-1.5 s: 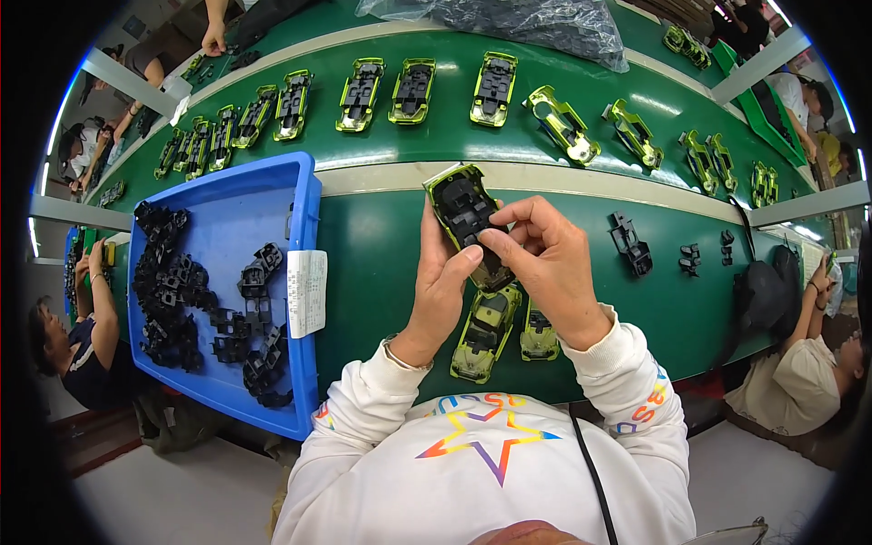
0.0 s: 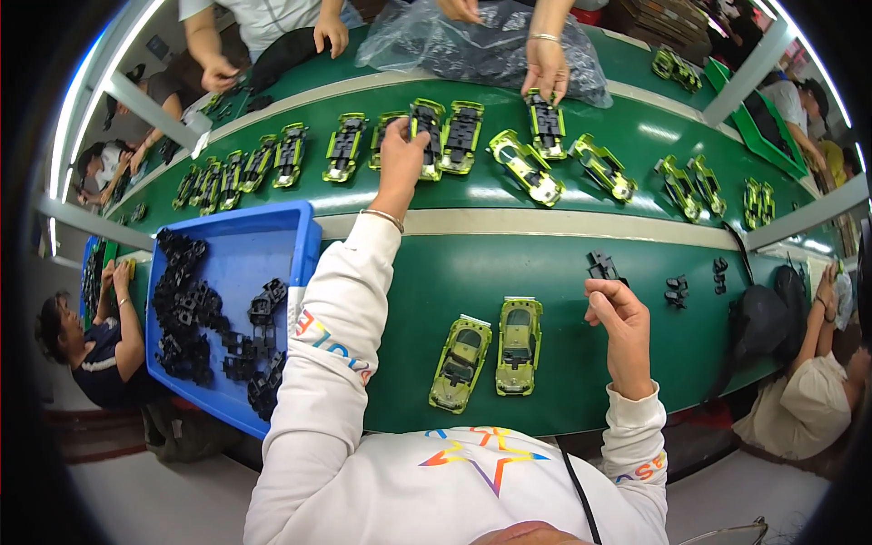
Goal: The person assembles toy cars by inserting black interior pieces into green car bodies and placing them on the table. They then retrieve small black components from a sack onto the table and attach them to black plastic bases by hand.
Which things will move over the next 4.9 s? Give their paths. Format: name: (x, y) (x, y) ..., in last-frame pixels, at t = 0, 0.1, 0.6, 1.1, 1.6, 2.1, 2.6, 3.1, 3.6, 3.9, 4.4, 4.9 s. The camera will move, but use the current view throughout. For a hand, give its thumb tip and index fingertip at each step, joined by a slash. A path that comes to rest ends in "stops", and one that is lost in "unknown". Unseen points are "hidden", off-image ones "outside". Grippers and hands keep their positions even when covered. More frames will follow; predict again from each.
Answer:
green toy car body: (426, 138) (425, 134) (403, 140) stops
green toy car body: (461, 364) (461, 364) (461, 364) (467, 359) (466, 313) (438, 291) (478, 277) (465, 284) (473, 278) (458, 264) stops
black car interior piece: (605, 271) (605, 271) (605, 271) (609, 276) (613, 293) (596, 286) (626, 271) (622, 287) (614, 285) (486, 275) (458, 259) (463, 259)
left hand: (428, 132)/(409, 118) (424, 126)/(405, 114) (453, 239)/(427, 204) (461, 340)/(446, 331) (459, 303)/(446, 270) (425, 256)/(440, 253) (450, 247)/(477, 241) (437, 255)/(464, 247) (434, 248)/(468, 238) (425, 253)/(452, 228) (422, 261)/(446, 233) (426, 261)/(454, 237)
right hand: (594, 296)/(587, 286) (601, 303)/(593, 294) (612, 312)/(611, 300) (608, 292)/(620, 273) (613, 323)/(631, 292) (608, 309)/(611, 284) (629, 295)/(632, 272) (620, 292)/(640, 260) (614, 309)/(627, 270) (488, 307)/(500, 252) (463, 291)/(476, 238) (467, 300)/(475, 259)

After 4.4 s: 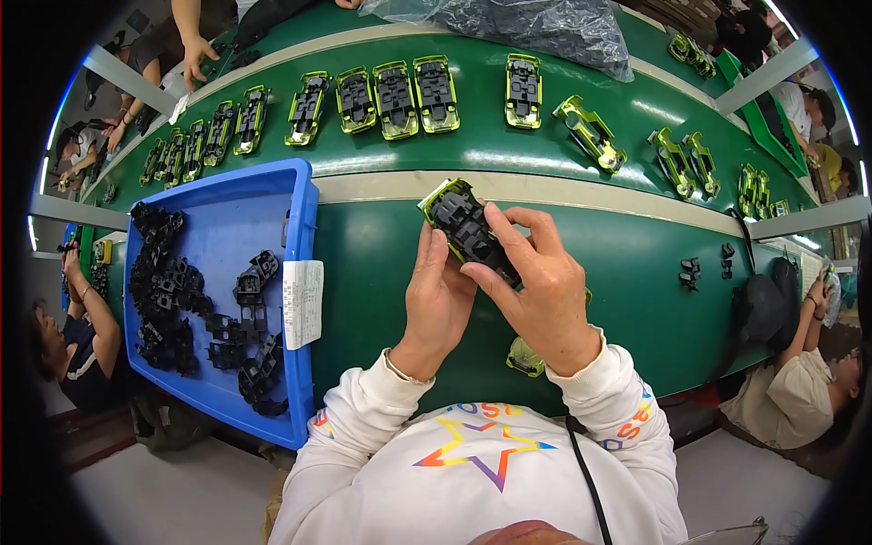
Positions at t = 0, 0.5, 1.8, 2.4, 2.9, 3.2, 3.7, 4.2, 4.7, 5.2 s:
green toy car body: (470, 234) (476, 235) (489, 251) (493, 257) (491, 259) (486, 259) (489, 264) (487, 262) (480, 261) (476, 240)
black car interior piece: (473, 232) (480, 231) (490, 242) (495, 245) (491, 245) (487, 246) (489, 247) (488, 246) (480, 247) (473, 228)
left hand: (429, 233)/(456, 202) (434, 233)/(464, 206) (477, 250)/(475, 198) (482, 258)/(479, 201) (476, 255)/(474, 201) (463, 252)/(468, 201) (451, 249)/(468, 197) (458, 250)/(471, 200) (470, 234)/(481, 210) (481, 224)/(475, 191)
right hand: (476, 268)/(494, 209) (482, 277)/(493, 233) (518, 298)/(499, 245) (527, 303)/(509, 247) (512, 307)/(497, 249) (505, 308)/(492, 251) (512, 315)/(496, 253) (507, 313)/(497, 253) (493, 311)/(500, 249) (695, 289)/(701, 271)

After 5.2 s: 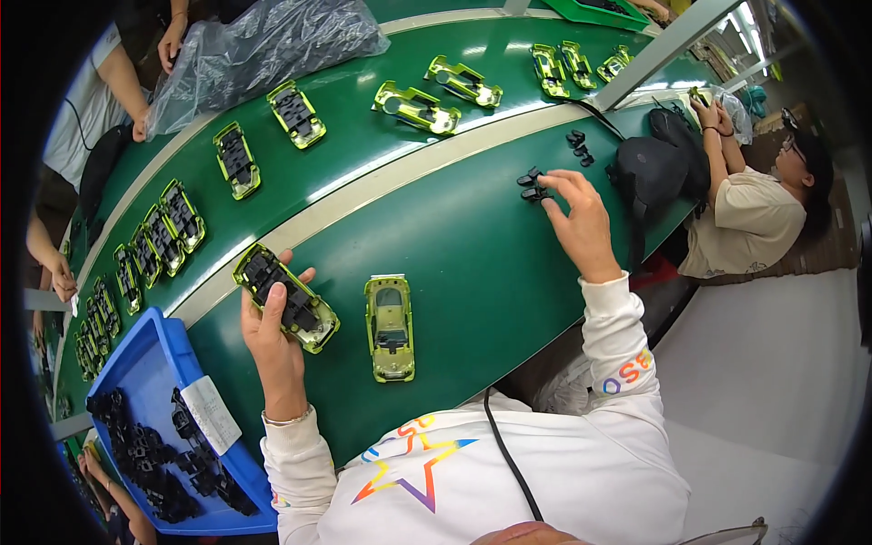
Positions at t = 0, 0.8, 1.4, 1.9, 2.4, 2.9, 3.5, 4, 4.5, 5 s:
green toy car body: (286, 297) (302, 293) (282, 305) (288, 304) (293, 305) (305, 288) (318, 107) (283, 131) stops
green toy car body: (390, 327) (390, 327) (390, 327) (390, 327) (390, 327) (390, 327) (390, 327) (390, 327) (291, 374) (302, 393)
black car interior piece: (279, 289) (296, 288) (277, 297) (282, 296) (283, 295) (296, 278) (316, 100) (283, 125) stops
black car interior piece: hidden hidden hidden hidden hidden hidden hidden hidden (173, 439) (186, 421)
small black plastic component: (533, 192) (477, 184) (298, 309) (295, 310) (295, 311) hidden hidden hidden hidden hidden
left hand: (278, 284)/(270, 255) (286, 296)/(277, 258) (289, 336)/(243, 269) (300, 325)/(244, 270) (290, 317)/(253, 267) (298, 298)/(277, 252) (315, 106)/(284, 94) (379, 263)/(325, 216) (323, 317)/(316, 297) (326, 318)/(312, 285)
right hand: (546, 201)/(542, 180) (472, 188)/(471, 177) (300, 301)/(301, 292) (297, 296)/(308, 292) (299, 296)/(308, 273) (309, 290)/(308, 269) (458, 249)/(447, 236) (504, 212)/(498, 202) (240, 335)/(224, 333) (185, 392)/(180, 396)

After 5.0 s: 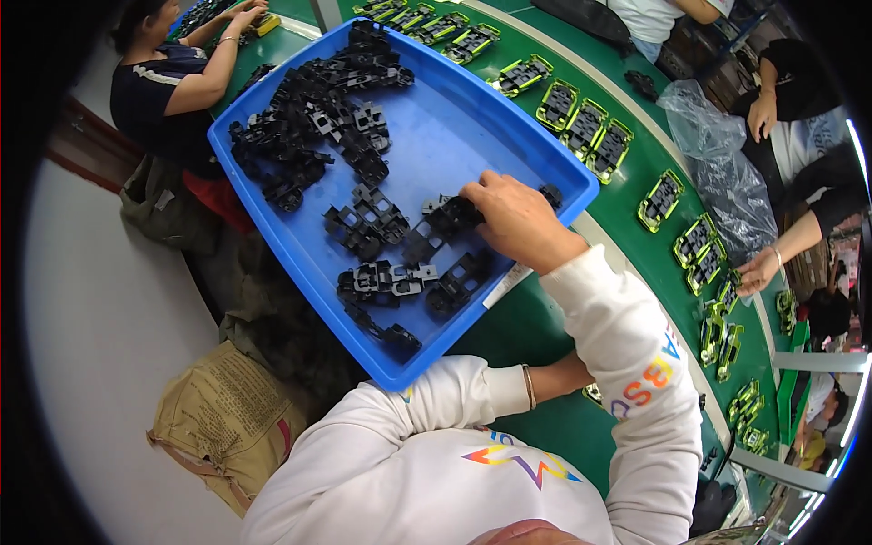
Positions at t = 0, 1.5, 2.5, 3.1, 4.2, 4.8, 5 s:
green toy car body: (594, 392) (617, 330) (630, 330) (632, 330) (632, 336) (627, 336) (613, 333)
black car interior piece: (454, 214) (642, 398) (652, 338) (649, 335) (645, 333) (640, 331) (624, 329)
left hand: (621, 373)/(629, 344) (617, 311)/(624, 294) (619, 320)/(636, 305) (626, 325)/(637, 306) (629, 336)/(637, 314) (623, 333)/(631, 313) (623, 324)/(626, 303)
right hand: (490, 212)/(477, 199) (629, 417)/(654, 394) (631, 364)/(653, 347) (625, 370)/(648, 345) (628, 381)/(645, 355) (623, 379)/(642, 354) (652, 393)/(669, 377)

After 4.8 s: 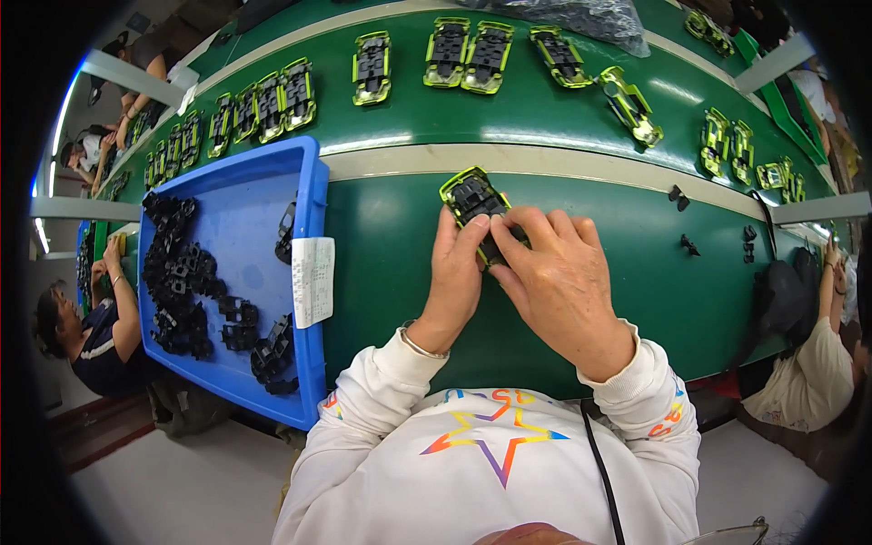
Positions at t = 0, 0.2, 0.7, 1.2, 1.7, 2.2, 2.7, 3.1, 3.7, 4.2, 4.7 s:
green toy car body: (482, 218) (484, 224) (499, 220) (492, 215) (487, 214) (493, 210) (504, 215) (516, 222) (622, 174) (647, 85) (611, 82)
green toy car body: (629, 108) (629, 108) (629, 108) (629, 108) (629, 108) (629, 108) (629, 108) (629, 108) (629, 108) (629, 108) (573, 99)
black car interior piece: (478, 206) (479, 214) (494, 209) (486, 205) (485, 206) (490, 200) (498, 198) (510, 206) (616, 167) (645, 82) (609, 78)
small black plastic component: (679, 198) (679, 198) (674, 193) (590, 221) (519, 225) (515, 221) (511, 221) hidden hidden hidden hidden
left hand: (477, 218)/(479, 188) (468, 210)/(467, 182) (488, 213)/(484, 189) (494, 228)/(486, 184) (511, 243)/(479, 179) (510, 237)/(480, 175) (510, 236)/(496, 181) (511, 242)/(500, 188) (593, 202)/(562, 151) (550, 223)/(552, 193) (499, 227)/(511, 201)
right hand: (512, 265)/(501, 228) (561, 254)/(563, 223) (683, 204)/(685, 184) (596, 229)/(590, 201) (521, 222)/(522, 202) (532, 219)/(520, 195) (531, 225)/(532, 205) (527, 223)/(526, 200) (607, 230)/(627, 182) (639, 114)/(657, 100) (596, 120)/(608, 90)

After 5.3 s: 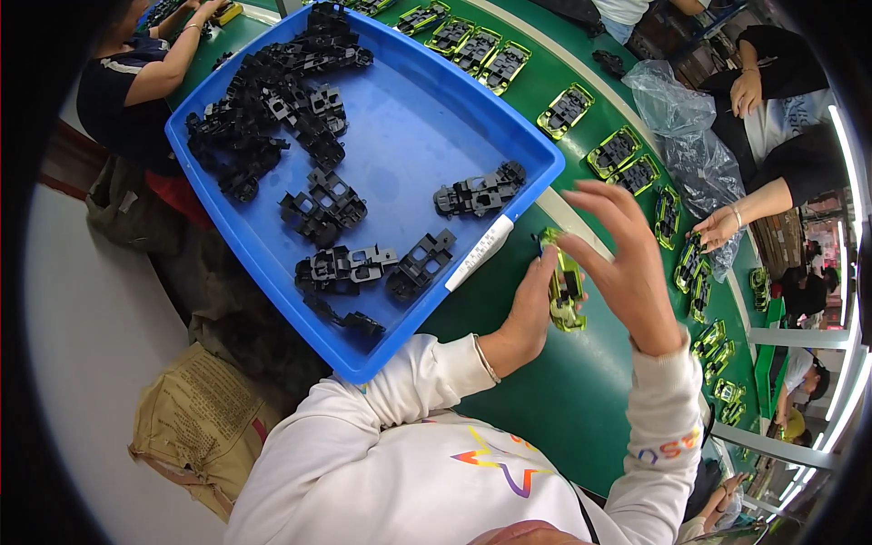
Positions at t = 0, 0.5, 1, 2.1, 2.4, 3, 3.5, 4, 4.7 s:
green toy car body: (563, 281) (568, 319) (593, 290) (617, 304) (610, 299) (613, 305) (622, 307) (627, 311) (592, 311)
black car interior piece: (470, 196) (453, 177) (612, 285) (596, 303) (595, 304) (595, 300) (591, 294) (590, 295) (570, 287)
left hand: (546, 249)/(567, 265) (564, 277)/(580, 280) (554, 251)/(577, 249) (568, 274)/(598, 272) (562, 272)/(589, 270) (563, 275)/(594, 284) (562, 276)/(595, 285) (565, 280)/(600, 293) (576, 294)/(579, 262)
right hand: (559, 247)/(570, 200) (470, 206)/(465, 165) (601, 309)/(628, 276) (582, 339)/(617, 315) (584, 341)/(617, 317) (588, 336)/(614, 309) (581, 335)/(608, 309) (576, 340)/(606, 314) (667, 414)/(677, 402)

